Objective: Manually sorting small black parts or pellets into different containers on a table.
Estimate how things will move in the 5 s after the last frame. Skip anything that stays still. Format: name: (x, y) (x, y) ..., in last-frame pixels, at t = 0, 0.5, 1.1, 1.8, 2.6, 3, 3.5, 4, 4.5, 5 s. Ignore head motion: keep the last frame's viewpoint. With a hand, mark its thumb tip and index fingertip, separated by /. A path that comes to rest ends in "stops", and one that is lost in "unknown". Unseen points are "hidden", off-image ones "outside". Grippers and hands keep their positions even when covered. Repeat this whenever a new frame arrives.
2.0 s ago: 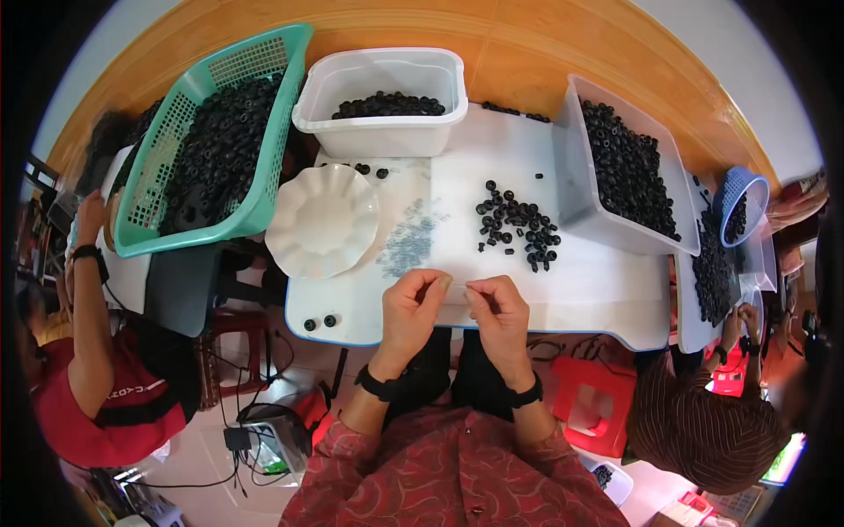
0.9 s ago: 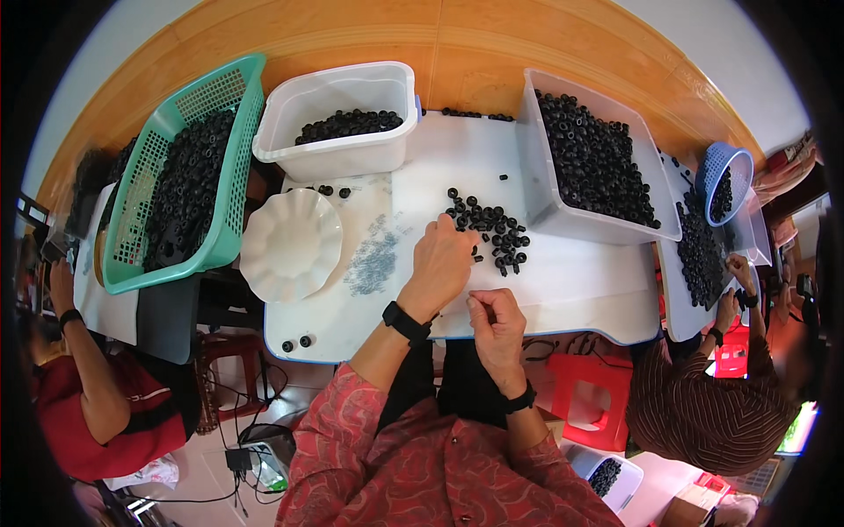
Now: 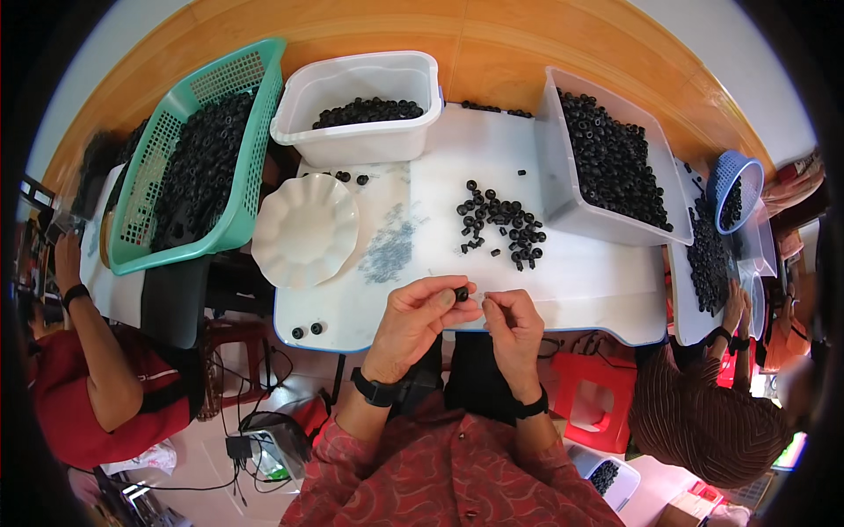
round black plastic wheel: (462, 294) (452, 306) (452, 314) (453, 337) (441, 318) (434, 316) (435, 314) (440, 314) stops
small black plastic insert: (496, 253) (496, 253) (496, 253) (496, 253) (495, 261) (483, 280) (465, 304) (462, 310) (455, 316) (456, 315)
left hand: (449, 295)/(463, 277) (443, 308)/(453, 293) (444, 317)/(453, 301) (447, 338)/(459, 328) (431, 317)/(448, 306) (422, 314)/(440, 303) (429, 313)/(441, 299) (431, 316)/(448, 298) stops
right hand: (488, 304)/(489, 301) (470, 319)/(469, 313) (466, 322)/(467, 316) (461, 340)/(467, 337) (501, 268)/(497, 253) (488, 283)/(486, 271) (473, 308)/(467, 296) (467, 316)/(463, 306) (460, 323)/(457, 310) (462, 322)/(458, 309)

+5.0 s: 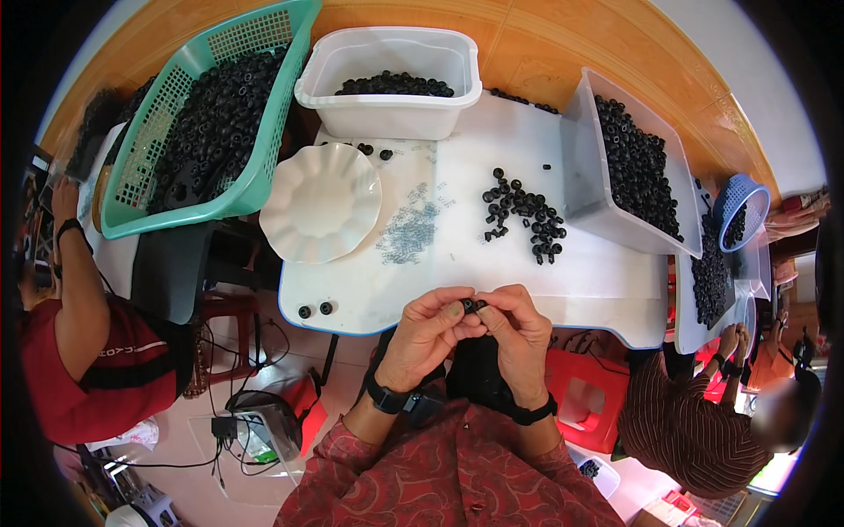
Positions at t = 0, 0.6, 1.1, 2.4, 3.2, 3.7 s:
round black plastic wheel: (467, 306) (469, 307) (469, 309) (469, 318) stops
small black plastic insert: (479, 304) (479, 305) (478, 308) (476, 318) (477, 325) hidden
left hand: (454, 307)/(467, 291) (457, 309)/(471, 291) (457, 310)/(468, 293) (460, 321)/(468, 306) stops
right hand: (483, 312)/(481, 298) (482, 312)/(480, 298) (481, 313)/(482, 299) (478, 324)/(482, 311) (481, 328)/(486, 319) (476, 324)/(480, 314)

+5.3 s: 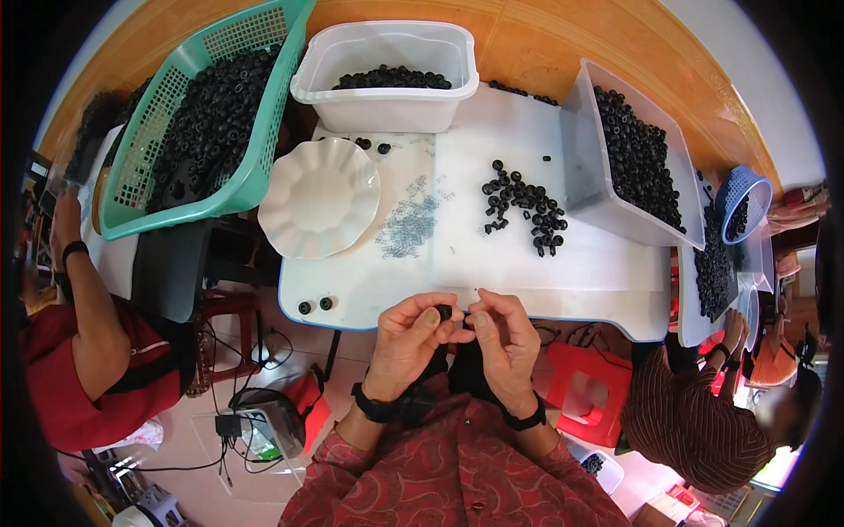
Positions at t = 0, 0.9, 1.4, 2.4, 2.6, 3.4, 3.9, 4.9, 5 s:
round black plastic wheel: (443, 312) (449, 313) (449, 313) hidden hidden (467, 337) (470, 339) (482, 346) (483, 346)
left hand: (434, 310)/(454, 296) (443, 325)/(455, 300) (449, 321)/(457, 299) (438, 323)/(449, 302) (449, 331)/(453, 310) (457, 337)/(461, 321) (456, 339)/(465, 322) (487, 386)/(495, 314) (486, 387)/(496, 317)
right hand: (475, 321)/(482, 295) (426, 333)/(450, 291) (430, 326)/(448, 291) (449, 336)/(448, 318) (457, 344)/(457, 330) (469, 353)/(471, 319) (468, 357)/(476, 321) (469, 360)/(482, 334) (469, 362)/(482, 334)

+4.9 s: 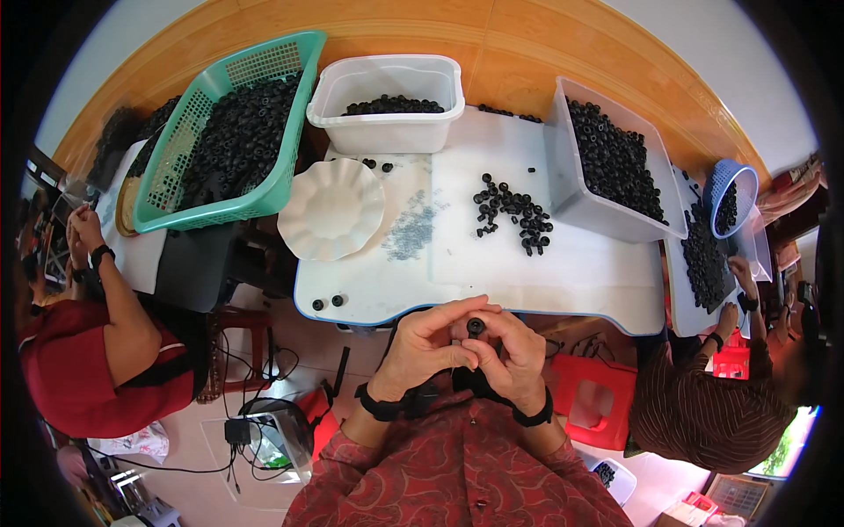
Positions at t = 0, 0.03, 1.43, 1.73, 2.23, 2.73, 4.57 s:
round black plastic wheel: (475, 325) (476, 326) (478, 322) (463, 319) (459, 316) (454, 310) hidden
left hand: (481, 361)/(485, 297) (481, 362)/(486, 299) (469, 339)/(472, 307) (453, 318)/(458, 300) (446, 314)/(451, 306) (441, 312)/(447, 303) (436, 203)/(427, 208)
right hand: (465, 341)/(474, 314) (465, 342)/(474, 315) (472, 334)/(483, 307) (464, 330)/(468, 302) (464, 325)/(466, 306) (459, 318)/(460, 307) unknown

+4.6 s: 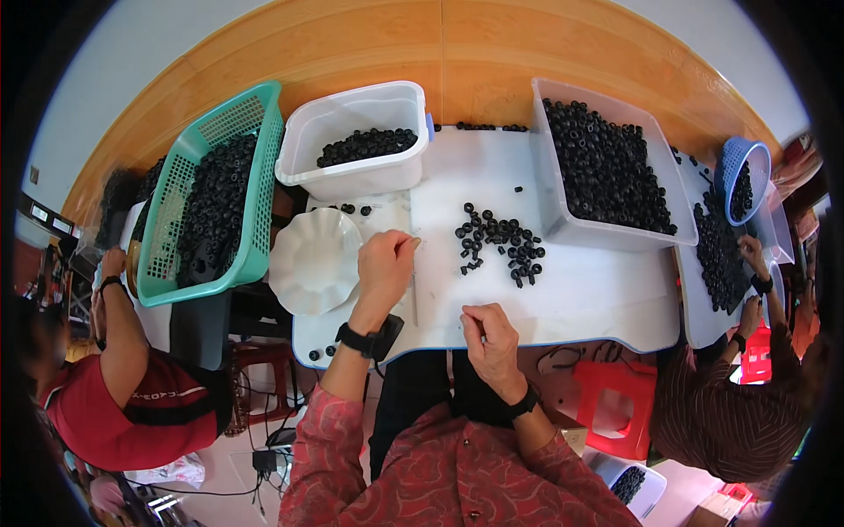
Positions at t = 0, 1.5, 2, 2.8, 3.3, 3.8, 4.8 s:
round black plastic wheel: hidden hidden (492, 248) (452, 308) (447, 320) (449, 325) (446, 345)
left hand: (417, 243)/(410, 247) (482, 246)/(495, 228) (488, 253)/(495, 243) (450, 312)/(457, 297) (442, 326)/(448, 306) (442, 331)/(449, 312) (442, 350)/(450, 337)

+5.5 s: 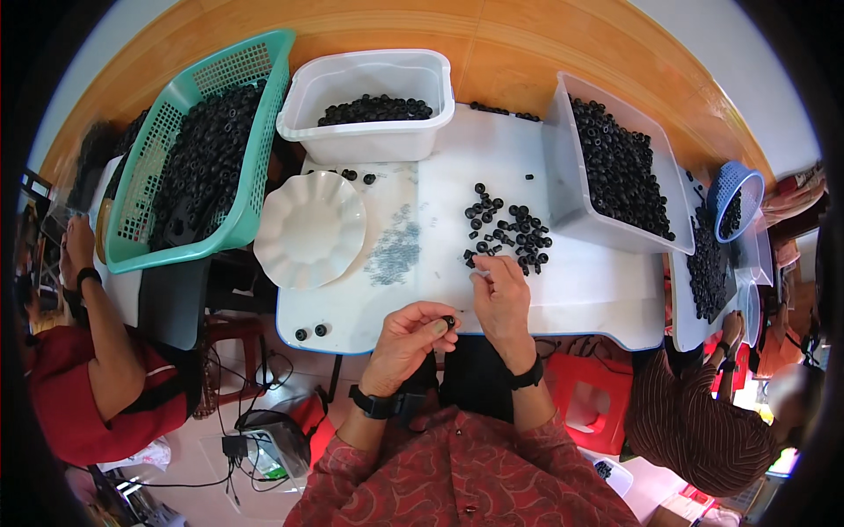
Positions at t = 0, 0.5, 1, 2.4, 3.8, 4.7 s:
small black plastic insert: (471, 263) (467, 265) (462, 267) (470, 313) (460, 315) (457, 317)
right hand: (479, 277)/(479, 262) (473, 274)/(473, 260) (468, 276)/(468, 258) (473, 320)/(474, 307) (460, 323)/(461, 310) (457, 325)/(458, 311)

